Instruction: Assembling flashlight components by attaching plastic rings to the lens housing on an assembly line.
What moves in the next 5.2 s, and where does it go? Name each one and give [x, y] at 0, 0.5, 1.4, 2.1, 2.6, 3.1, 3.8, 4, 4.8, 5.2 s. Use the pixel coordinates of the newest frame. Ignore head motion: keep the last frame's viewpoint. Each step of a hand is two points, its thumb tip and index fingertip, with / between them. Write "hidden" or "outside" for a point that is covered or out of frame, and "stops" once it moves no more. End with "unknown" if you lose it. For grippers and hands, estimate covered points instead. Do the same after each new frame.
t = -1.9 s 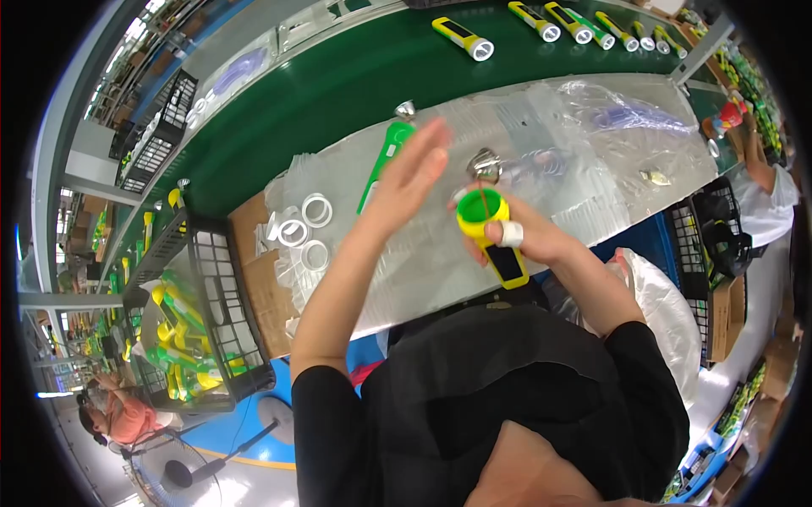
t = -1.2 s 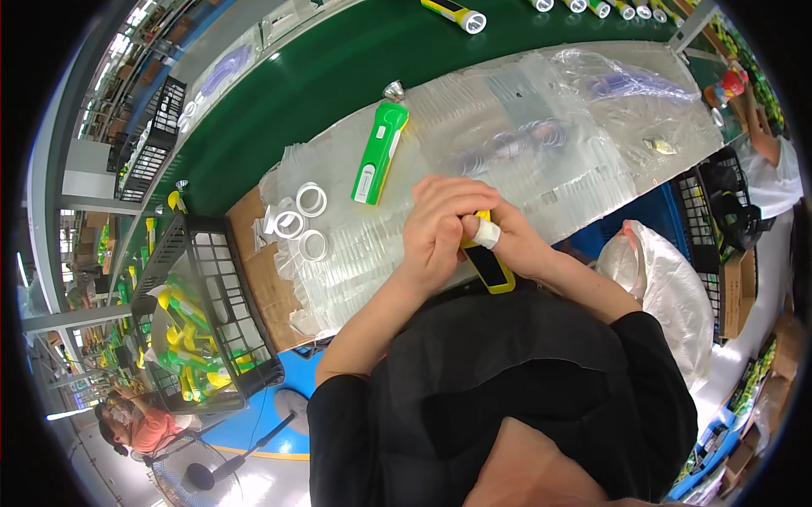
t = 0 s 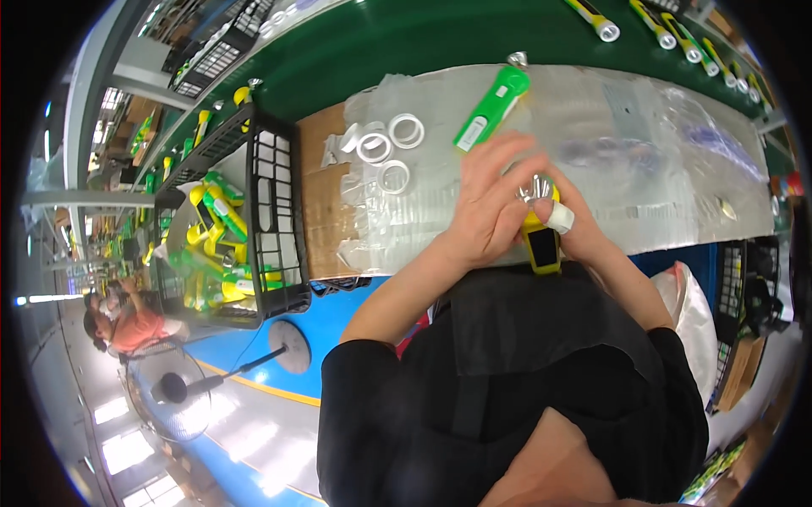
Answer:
yellow and green flashlight: [540, 228] [547, 160] [606, 197] [591, 190] [587, 193] [609, 234] outside [622, 13] stops
yellow and green flashlight: [492, 109] [492, 109] [492, 109] [492, 109] [492, 109] [492, 109] [500, 105] [530, 110] [590, 238] [626, 223]
white plastic ring: [395, 176] [423, 139] [575, 142] [589, 134] [587, 133] [624, 195] [643, 53] [642, 31] stops
left hand: [524, 197]/[527, 158] [439, 159]/[417, 125] [564, 180]/[571, 138] [586, 170]/[587, 134] [580, 165]/[580, 132] [573, 263]/[598, 200] [520, 110]/[497, 70] [534, 99]/[511, 66] [593, 192]/[609, 184] [562, 161]/[568, 124]
right hand: [532, 194]/[515, 168] [523, 152]/[509, 119] [589, 177]/[581, 132] [582, 147]/[605, 121] [591, 163]/[595, 121] [601, 235]/[606, 178] [585, 21]/[599, 15] [543, 82]/[541, 87] [572, 198]/[551, 170] [637, 183]/[609, 162]

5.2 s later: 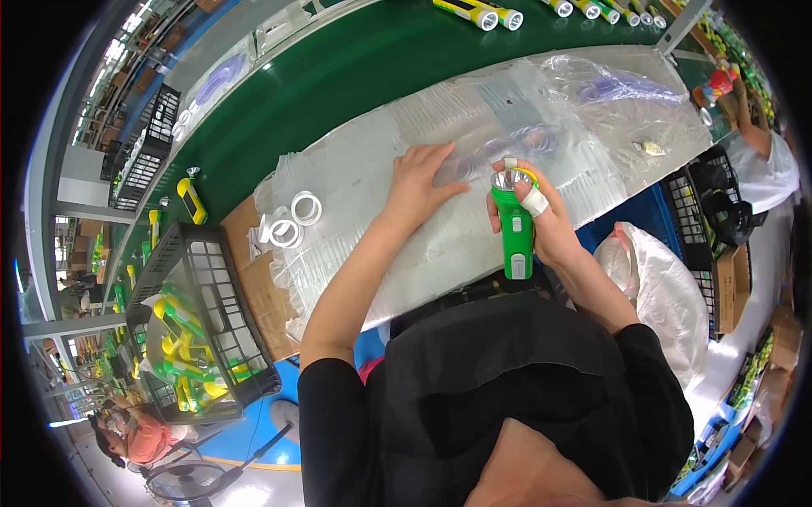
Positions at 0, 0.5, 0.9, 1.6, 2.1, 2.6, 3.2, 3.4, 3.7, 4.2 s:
yellow and green flashlight: [515, 226] [470, 236] [425, 246] [411, 192] [421, 192] [440, 187] [439, 181] [441, 179] [444, 181] [446, 175]
white plastic ring: [306, 208] [306, 208] [306, 208] [365, 161] [393, 165] [440, 154] [436, 143] [437, 135] [442, 138] [448, 133]
left hand: [457, 179]/[451, 142] [439, 220]/[441, 178] [400, 219]/[405, 185] [387, 186]/[361, 149] [412, 199]/[397, 161] [453, 186]/[437, 156] [447, 174]/[432, 144] [447, 172]/[433, 145] [453, 174]/[436, 146] [449, 167]/[436, 133]
right hand: [520, 179]/[493, 167] [448, 209]/[428, 192] [398, 217]/[382, 200] [384, 174]/[373, 146] [413, 174]/[397, 124] [476, 158]/[444, 144] [436, 173]/[440, 123] [433, 168]/[446, 125] [430, 173]/[445, 122] [433, 158]/[446, 124]

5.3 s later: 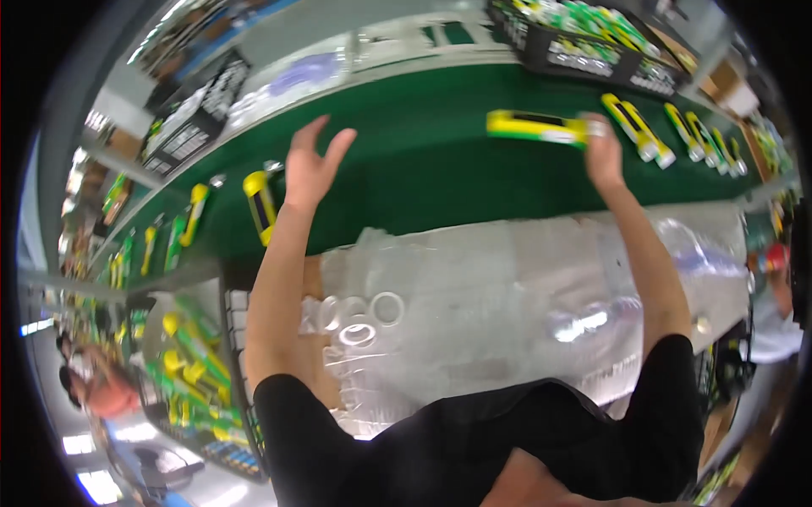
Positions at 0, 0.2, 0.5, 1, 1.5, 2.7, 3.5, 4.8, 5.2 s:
yellow and green flashlight: [546, 128] [518, 186] [491, 163] [644, 134] stops
yellow and green flashlight: [261, 207] [261, 207] [261, 207] [305, 178] [555, 368] [577, 410] [548, 437] [539, 383] [549, 400]
white plastic ring: [596, 129] [573, 133] [537, 139] [667, 166] stops
white plastic ring: [387, 308] [387, 308] [387, 308] [387, 308] [387, 308] [387, 308] [387, 308] [525, 349] [542, 358]
left hand: [352, 140]/[326, 117] [511, 230]/[505, 203] [460, 192]/[440, 154] [311, 165]/[287, 149] [539, 280]/[542, 248] [566, 341]/[569, 300] [537, 412]/[560, 380] [524, 371]/[527, 346] [530, 376]/[544, 354]
right hand: [594, 124]/[587, 117] [567, 153]/[544, 145] [542, 127]/[537, 122] [584, 140]/[588, 127] [561, 330]/[538, 302] [597, 368]/[571, 347] [539, 413]/[522, 382] [520, 343]/[520, 304] [548, 366]/[559, 308]

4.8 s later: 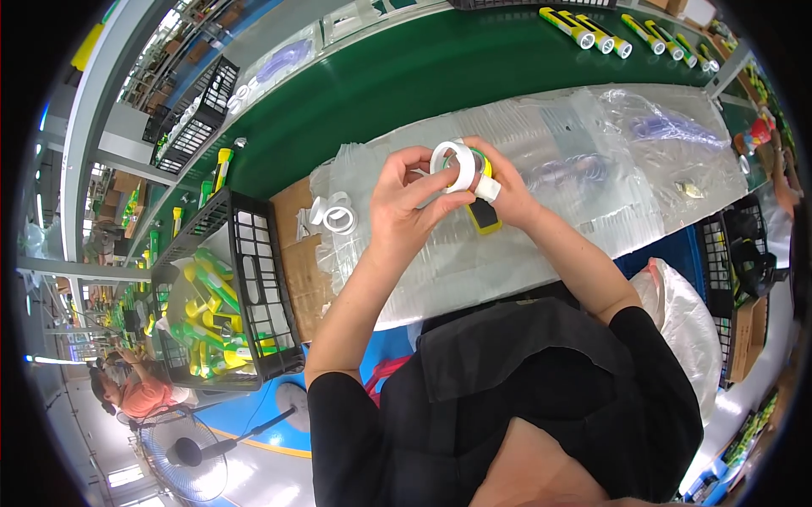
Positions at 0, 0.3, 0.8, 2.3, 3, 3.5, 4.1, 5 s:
yellow and green flashlight: [480, 200] [485, 199] [500, 198] [498, 200] [497, 204] [496, 200] [496, 204] [482, 128]
white plastic ring: [452, 166] [467, 169] [511, 160] [504, 162] [491, 168] [497, 160] [493, 169] [499, 104]
left hand: [469, 201]/[457, 169] [477, 204]/[474, 170] [518, 191]/[507, 161] [513, 185]/[503, 160] [507, 187]/[499, 162] [506, 184]/[495, 159] [507, 190]/[495, 165] [467, 169]/[437, 127]
right hand: [458, 178]/[451, 148] [484, 184]/[473, 130] [547, 172]/[515, 147] [519, 167]/[523, 137] [490, 174]/[503, 139] [502, 162]/[519, 128] [500, 174]/[517, 138] [504, 89]/[494, 82]

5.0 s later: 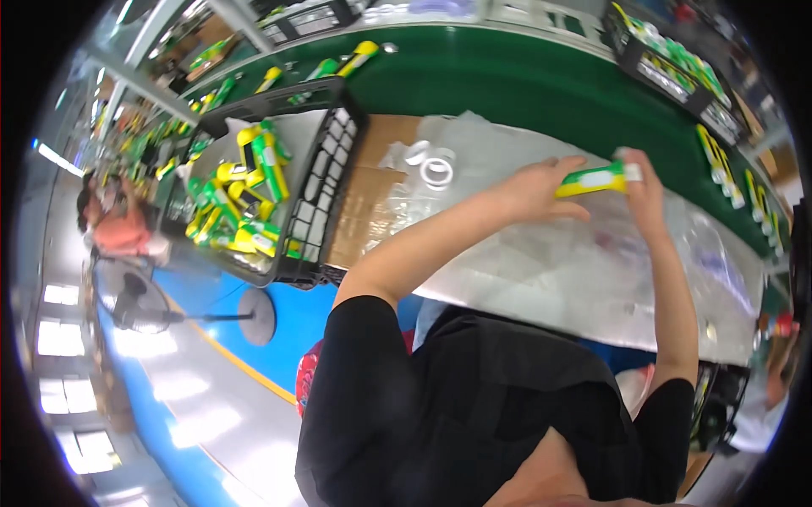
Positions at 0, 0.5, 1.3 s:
yellow and green flashlight: [596, 179] [680, 138] [710, 138]
yellow and green flashlight: [357, 60] [351, 66] [597, 174]
white plastic ring: [631, 172] [665, 166] [719, 158]
left hand: [574, 204]/[570, 154] [353, 73]/[344, 66] [561, 188]/[553, 175]
right hand: [634, 161]/[627, 150] [689, 151]/[702, 142] [592, 154]/[579, 148]

